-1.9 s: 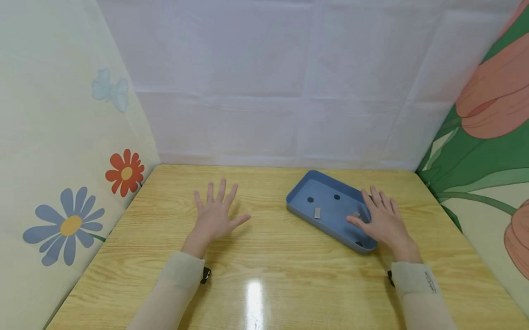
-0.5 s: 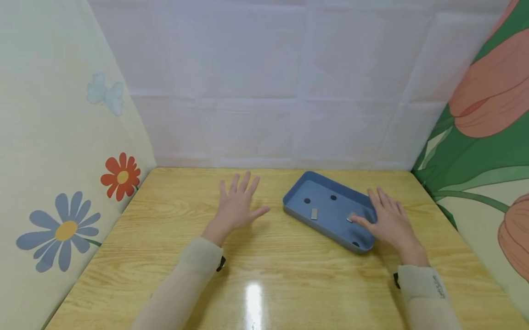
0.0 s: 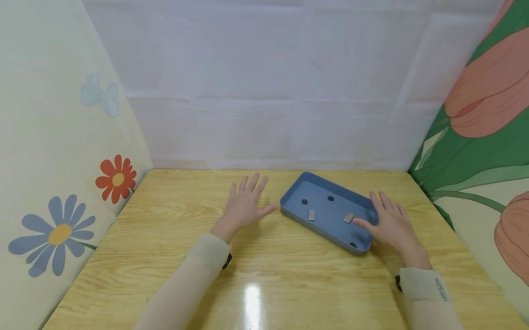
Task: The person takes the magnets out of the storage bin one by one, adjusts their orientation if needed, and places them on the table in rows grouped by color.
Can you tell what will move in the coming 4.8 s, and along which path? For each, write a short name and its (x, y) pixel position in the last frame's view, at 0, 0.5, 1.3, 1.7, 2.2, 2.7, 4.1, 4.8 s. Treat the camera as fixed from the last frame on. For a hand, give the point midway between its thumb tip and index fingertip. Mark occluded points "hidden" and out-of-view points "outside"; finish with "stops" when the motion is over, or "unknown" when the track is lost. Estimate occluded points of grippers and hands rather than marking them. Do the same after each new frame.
left hand: (262, 190) (269, 191) (276, 194) (279, 197) (281, 202) (281, 201) (281, 211) (282, 216)
right hand: (353, 205) (356, 208) (359, 217) (359, 220) (360, 223) (361, 225) (362, 221) (362, 216)

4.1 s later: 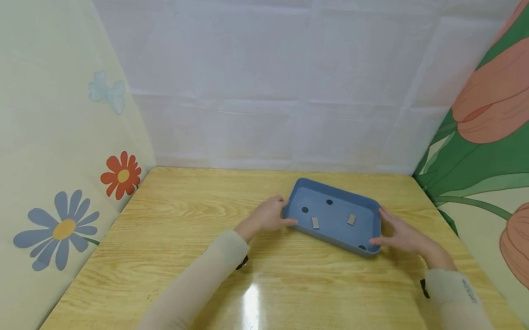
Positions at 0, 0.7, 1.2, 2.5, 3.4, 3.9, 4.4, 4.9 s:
round black magnet: (362, 247) (365, 245) (366, 245) (369, 237) (370, 228) stops
left hand: (284, 211) (284, 217) (285, 210) (289, 216) (293, 213) (296, 209) (299, 209) (300, 212)

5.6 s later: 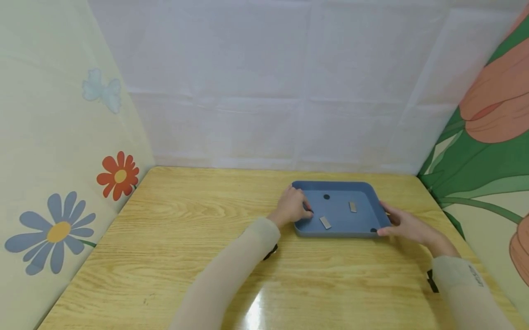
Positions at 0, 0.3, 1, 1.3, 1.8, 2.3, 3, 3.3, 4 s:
round black magnet: (311, 212) (312, 206) (304, 197) (294, 195) (281, 195) (275, 199) hidden hidden (274, 204)
left hand: (303, 214) (303, 208) (295, 199) (286, 198) (273, 197) (268, 202) (268, 202) (272, 200) (281, 193)

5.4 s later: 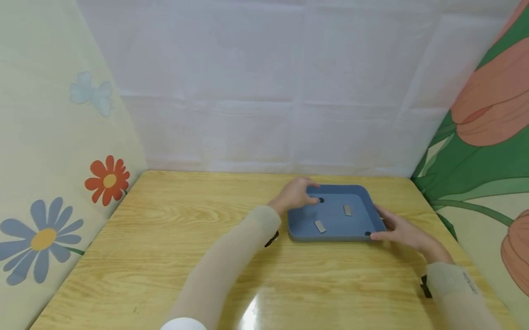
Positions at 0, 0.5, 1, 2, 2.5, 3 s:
round black magnet: (321, 200) (321, 200) (321, 200) (322, 202) (326, 207) (331, 204)
left hand: (311, 194) (314, 196) (316, 199) (316, 202) (318, 209) (323, 205)

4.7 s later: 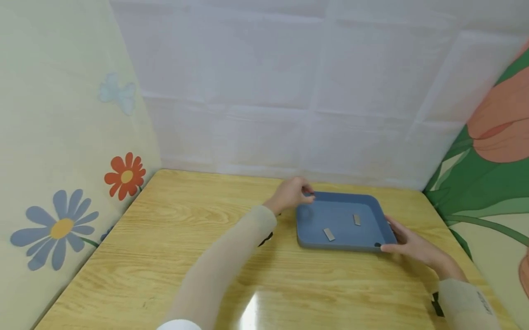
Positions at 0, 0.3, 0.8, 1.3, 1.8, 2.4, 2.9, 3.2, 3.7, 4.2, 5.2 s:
round black magnet: hidden (299, 195) (277, 191) (265, 193) (260, 202) (257, 210) stops

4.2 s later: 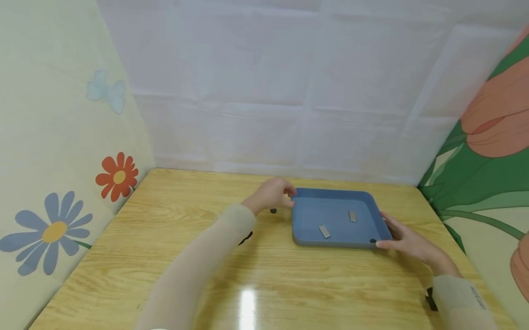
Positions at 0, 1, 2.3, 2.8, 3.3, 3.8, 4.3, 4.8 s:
round black magnet: (373, 241) (373, 241) (373, 241) (373, 241) (374, 239) (370, 235) (358, 224) (345, 217)
left hand: (287, 200) (338, 214) (363, 237) (364, 239) (364, 240) (361, 236) (351, 227) (337, 219)

